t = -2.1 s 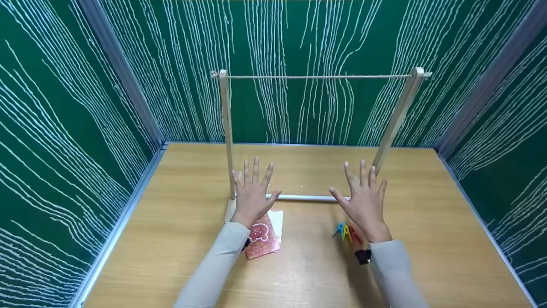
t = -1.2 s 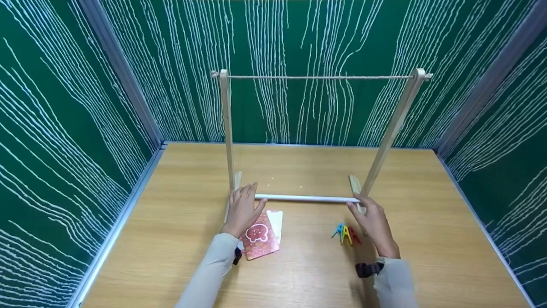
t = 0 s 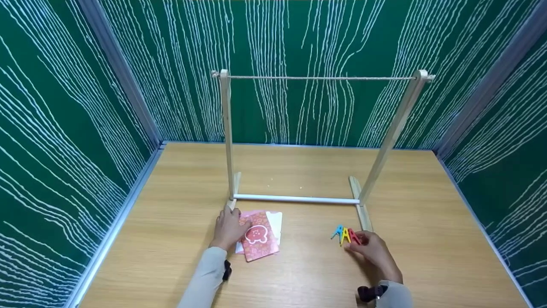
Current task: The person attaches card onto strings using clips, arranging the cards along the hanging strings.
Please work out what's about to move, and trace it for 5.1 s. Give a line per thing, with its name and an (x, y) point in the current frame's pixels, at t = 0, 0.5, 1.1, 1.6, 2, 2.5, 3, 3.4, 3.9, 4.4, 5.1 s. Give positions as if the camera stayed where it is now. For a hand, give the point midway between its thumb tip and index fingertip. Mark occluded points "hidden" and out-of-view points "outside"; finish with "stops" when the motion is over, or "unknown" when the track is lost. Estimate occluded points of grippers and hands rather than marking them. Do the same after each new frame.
red card with bear picture: (258, 236) (257, 236) (258, 236) (257, 236) (257, 237) (257, 237) (258, 234) (268, 227) (287, 213) (310, 196) (327, 169)
red clothespin: (354, 236) (355, 237) (355, 238) (354, 238) (356, 239) (357, 234) (357, 226) (358, 219) (358, 205) (360, 190) (363, 158)
left hand: (257, 219) (256, 221) (254, 224) (255, 223) (254, 224) (251, 221) (253, 213) (266, 205) (286, 192) (307, 177) (322, 151)
right hand: (361, 238) (362, 240) (362, 240) (362, 240) (364, 240) (368, 234) (371, 221) (374, 208) (372, 200) (377, 182) (380, 153)

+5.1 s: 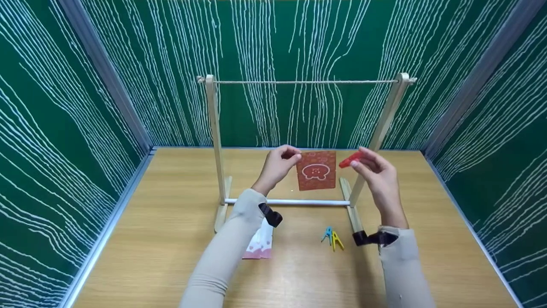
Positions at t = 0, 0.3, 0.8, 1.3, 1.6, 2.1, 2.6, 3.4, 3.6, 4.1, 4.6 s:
red card with bear picture: (316, 170) (320, 163) (329, 149) (337, 132) (342, 121) (345, 114) stops
red clothespin: (350, 159) (353, 149) (354, 131) (362, 107) (364, 98) (368, 84) (367, 79) (360, 84) stops
left hand: (312, 153) (316, 144) (324, 129) (331, 110) (335, 100) (338, 92) (339, 88) (342, 90) (344, 91) stops
right hand: (368, 154) (369, 143) (371, 125) (383, 101) (385, 92) (389, 78) (389, 71) (380, 73) (378, 73) stops

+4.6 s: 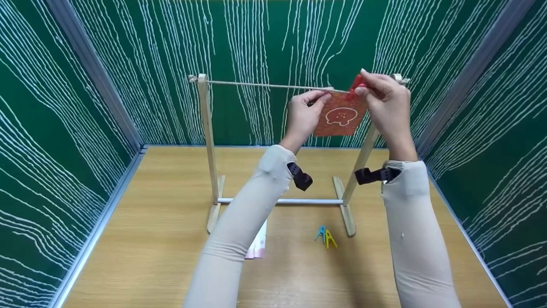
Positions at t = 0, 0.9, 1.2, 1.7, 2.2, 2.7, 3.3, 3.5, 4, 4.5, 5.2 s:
white and pink strawberry card: (253, 246) (253, 246) (253, 246) (253, 246) (253, 246) (253, 246) (253, 246) (253, 246) (253, 246) (238, 232) (241, 235)
left hand: (342, 92) (326, 91) (313, 100) (293, 129) (276, 159) (266, 186) (254, 205) (251, 209) (245, 215) (243, 218) (243, 221)
right hand: (370, 76) (379, 75) (379, 88) (371, 125) (359, 162) (350, 189) (347, 212) (347, 219) (342, 236) stops

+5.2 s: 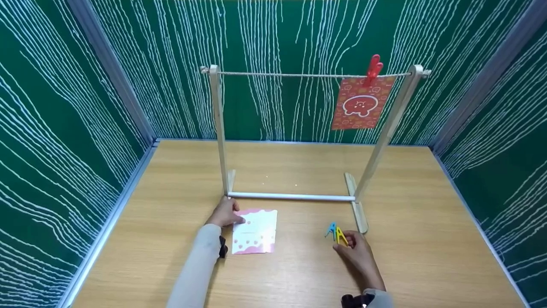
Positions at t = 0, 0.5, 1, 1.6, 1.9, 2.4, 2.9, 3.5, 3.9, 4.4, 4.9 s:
white and pink strawberry card: (249, 231) (249, 232) (249, 231) (248, 231) (248, 230) (250, 228) (254, 221) (269, 203) (278, 190) (291, 173) (298, 157)
yellow clothespin: (341, 236) (342, 237) (341, 236) (342, 233) (342, 234) (345, 233) (345, 227) (340, 211) (334, 196) (326, 176) (322, 154)
left hand: (252, 215) (252, 215) (252, 214) (251, 214) (249, 211) (250, 208) (255, 199) (270, 182) (279, 171) (291, 154) (299, 139)
right hand: (350, 237) (352, 238) (354, 239) (357, 234) (358, 233) (361, 224) (359, 218) (353, 201) (347, 187) (340, 168) (337, 147)

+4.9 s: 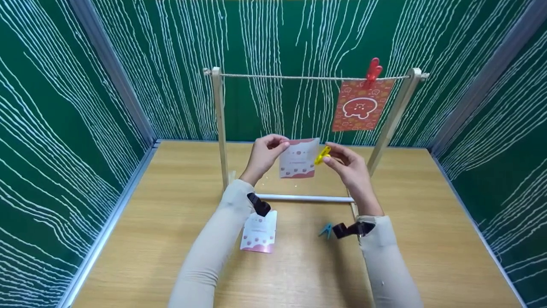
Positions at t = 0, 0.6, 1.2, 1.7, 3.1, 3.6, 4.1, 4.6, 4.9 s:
white and pink strawberry card: (298, 158) (304, 143) (312, 121) (317, 112) stops
yellow clothespin: (322, 155) (327, 127) (334, 99) (340, 86) (340, 72) (341, 71) (333, 75) (330, 78) (327, 81)
left hand: (299, 140) (306, 123) (312, 100) (317, 89) (320, 81) stops
right hand: (337, 149) (343, 120) (353, 93) (362, 79) (360, 61) (359, 59) (351, 62) (346, 66) (341, 68)

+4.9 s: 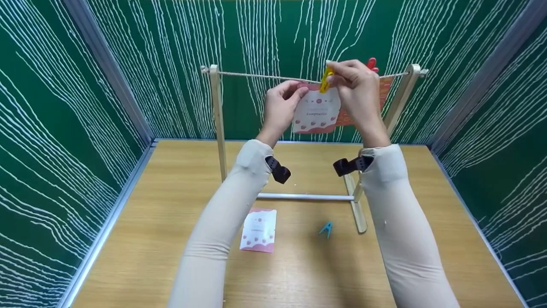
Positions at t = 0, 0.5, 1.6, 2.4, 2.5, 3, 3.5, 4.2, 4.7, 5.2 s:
left hand: (319, 84) (319, 88) (295, 100) (273, 152) (272, 159) (268, 185) (264, 200) (261, 207) (264, 211) (265, 212)
right hand: (340, 66) (337, 71) (354, 80) (353, 148) (353, 156) (348, 185) (344, 209) (340, 227) (335, 229) (334, 229)

